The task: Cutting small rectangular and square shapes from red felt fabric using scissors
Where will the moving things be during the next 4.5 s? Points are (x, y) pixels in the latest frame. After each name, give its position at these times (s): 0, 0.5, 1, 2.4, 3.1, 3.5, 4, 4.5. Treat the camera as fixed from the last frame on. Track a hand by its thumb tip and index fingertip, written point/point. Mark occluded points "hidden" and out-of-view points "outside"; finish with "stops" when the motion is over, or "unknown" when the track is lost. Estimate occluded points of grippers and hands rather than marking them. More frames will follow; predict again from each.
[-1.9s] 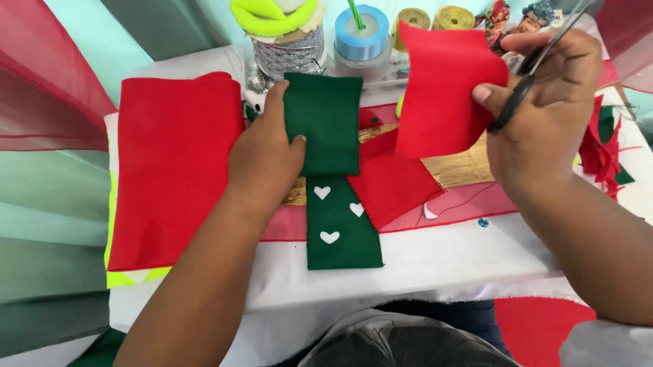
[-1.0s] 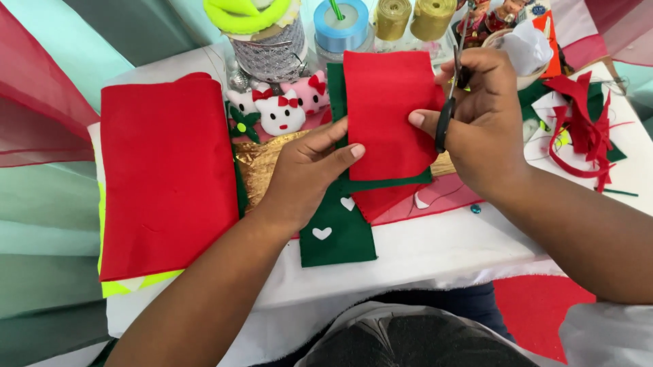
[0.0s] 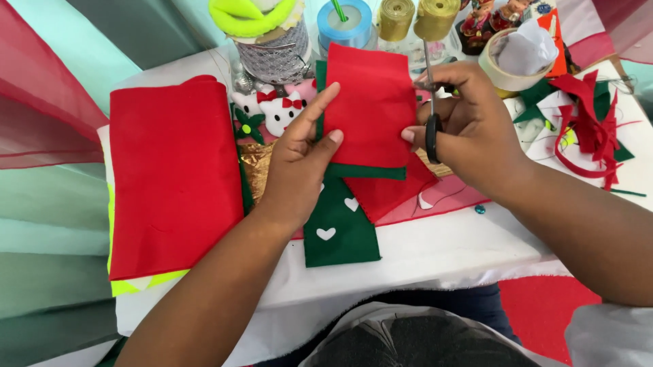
small red felt rectangle: (369, 106) (376, 111) (405, 109) (327, 102) (269, 85) (281, 90) stops
plain green felt rectangle: (324, 127) (330, 126) (333, 143) (330, 178) stops
black-handled scissors: (433, 112) (439, 104) (491, 76) (432, 115) (397, 175) (395, 171) (394, 166) (394, 165)
left hand: (341, 134)/(335, 86) (352, 146)/(342, 85) (312, 133)/(310, 79) (340, 133)/(323, 79) (274, 104)/(254, 56) (290, 112)/(278, 69) (288, 111)/(280, 70) (285, 111)/(264, 66)
right hand: (405, 134)/(425, 87) (410, 128)/(433, 81) (445, 98)/(493, 46) (405, 145)/(428, 92) (382, 208)/(379, 176) (379, 198)/(378, 175) (377, 193)/(378, 171) (376, 192)/(378, 167)

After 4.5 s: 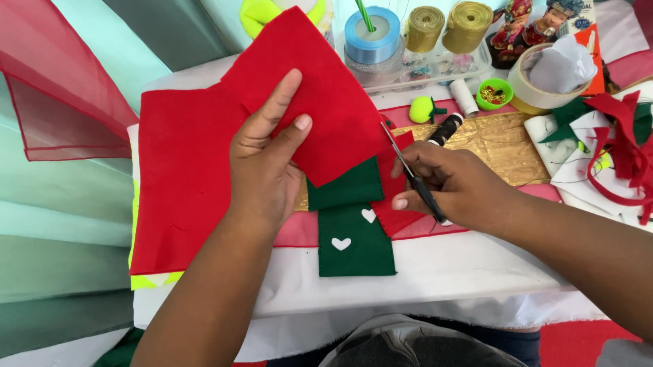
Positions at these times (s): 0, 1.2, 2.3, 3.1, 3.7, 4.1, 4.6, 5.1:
small red felt rectangle: (304, 98) (308, 97) (323, 106) (323, 106) (333, 113) (335, 115) (326, 107) (336, 113)
left hand: (308, 122)/(290, 76) (307, 118)/(293, 72) (320, 124)/(312, 81) (320, 121)/(309, 78) (331, 129)/(324, 86) (334, 130)/(326, 87) (326, 126)/(315, 82) (347, 135)/(336, 85)
right hand: (394, 205)/(398, 179) (393, 201)/(397, 175) (394, 198)/(396, 170) (394, 193)/(389, 126) (396, 196)/(392, 120) (396, 196)/(390, 126) (400, 193)/(398, 174) (398, 198)/(407, 187)

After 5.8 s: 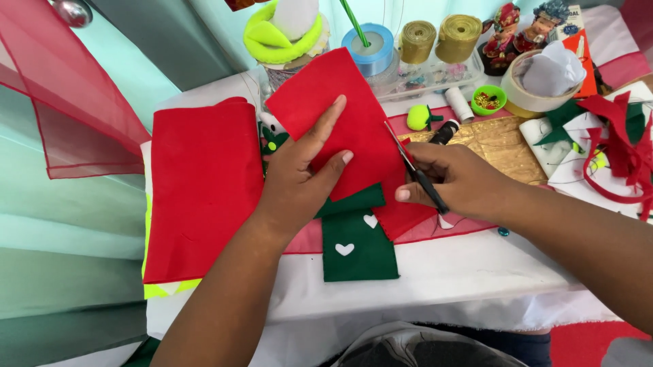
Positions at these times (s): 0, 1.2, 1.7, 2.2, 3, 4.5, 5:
small red felt rectangle: (339, 125) (338, 122) (348, 131) (347, 128) (356, 135) (387, 171) (387, 180)
black-handled scissors: (416, 171) (423, 168) (420, 171) (421, 170) (424, 171) (650, 153) (605, 138)
left hand: (349, 150)/(341, 97) (349, 152)/(336, 100) (358, 161)/(352, 110) (358, 160)/(340, 102) (364, 165)/(357, 112) (377, 190)/(398, 158) (383, 191)/(398, 172)
right hand: (396, 194)/(412, 187) (402, 189)/(388, 144) (398, 195)/(387, 147) (397, 191)/(399, 166) (400, 190)/(395, 144) (558, 151)/(577, 103) unknown

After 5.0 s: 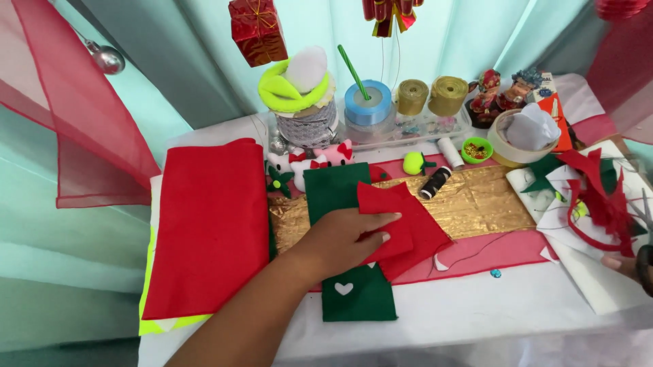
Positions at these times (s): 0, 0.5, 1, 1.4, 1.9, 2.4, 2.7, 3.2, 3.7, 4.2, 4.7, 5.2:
small red felt rectangle: (386, 221) (352, 189) (360, 198) (364, 206) (366, 209) (366, 209) (365, 210) (366, 211) (373, 218) (373, 217) (373, 217) (382, 224)
black-handled scissors: (580, 191) (537, 176) (428, 181) (437, 195) (436, 197) (435, 194) (433, 193) (433, 195) (431, 197) (431, 195) (430, 195) (429, 200)
left hand: (382, 231)/(396, 214) (357, 195)/(360, 156) (354, 199)/(369, 170) (351, 204)/(374, 180) (352, 205)/(378, 182) (353, 206)/(378, 181) (351, 205)/(377, 180) (353, 206)/(379, 181) (359, 213)/(388, 190) (359, 212)/(386, 188) (360, 213)/(387, 188) (364, 220)/(395, 197)

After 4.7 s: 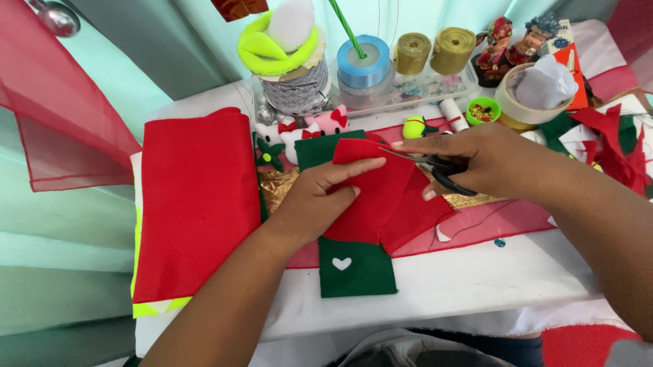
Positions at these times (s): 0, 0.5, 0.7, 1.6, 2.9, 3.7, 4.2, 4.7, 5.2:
small red felt rectangle: (368, 191) (378, 198) (376, 198) (380, 203) (383, 204) (388, 209) (393, 216) stops
black-handled scissors: (431, 164) (428, 171) (427, 170) (423, 175) stops
left hand: (354, 186)/(383, 158) (359, 194)/(391, 168) (360, 194)/(391, 167) (363, 200)/(398, 176) (363, 204)/(401, 179) (368, 209)/(407, 189) (370, 214)/(410, 198) stops
right hand: (431, 193)/(397, 143) (429, 198)/(393, 148) (430, 195)/(394, 149) (432, 196)/(391, 146) (445, 177)/(392, 154) (451, 187)/(387, 149) (448, 190)/(382, 153) (445, 186)/(386, 160) (441, 184)/(392, 156)

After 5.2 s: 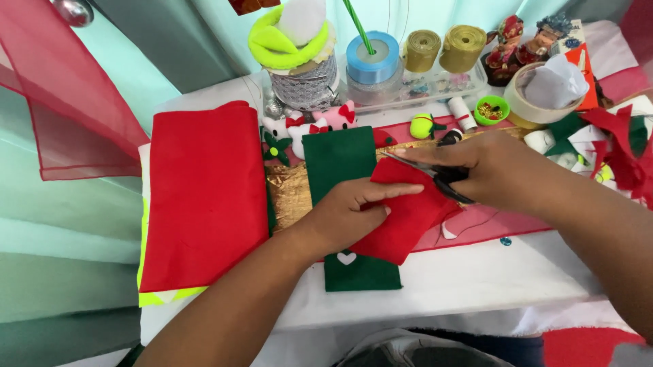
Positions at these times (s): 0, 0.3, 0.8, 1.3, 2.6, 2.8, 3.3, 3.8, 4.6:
small red felt rectangle: (401, 208) (382, 188) (373, 172) (381, 175) (388, 185) (388, 175) (396, 169) (383, 160) (399, 146)
black-handled scissors: (435, 172) (482, 129) hidden hidden (435, 209) stops
left hand: (377, 209)/(419, 190) (372, 190)/(387, 137) (363, 182)/(359, 109) (376, 177)/(339, 101) (377, 172)/(385, 152) (362, 162)/(372, 147) (360, 161)/(378, 142) (369, 164)/(360, 118) (365, 161)/(338, 109)
right hand: (449, 181)/(401, 151) (485, 142)/(457, 103) unknown

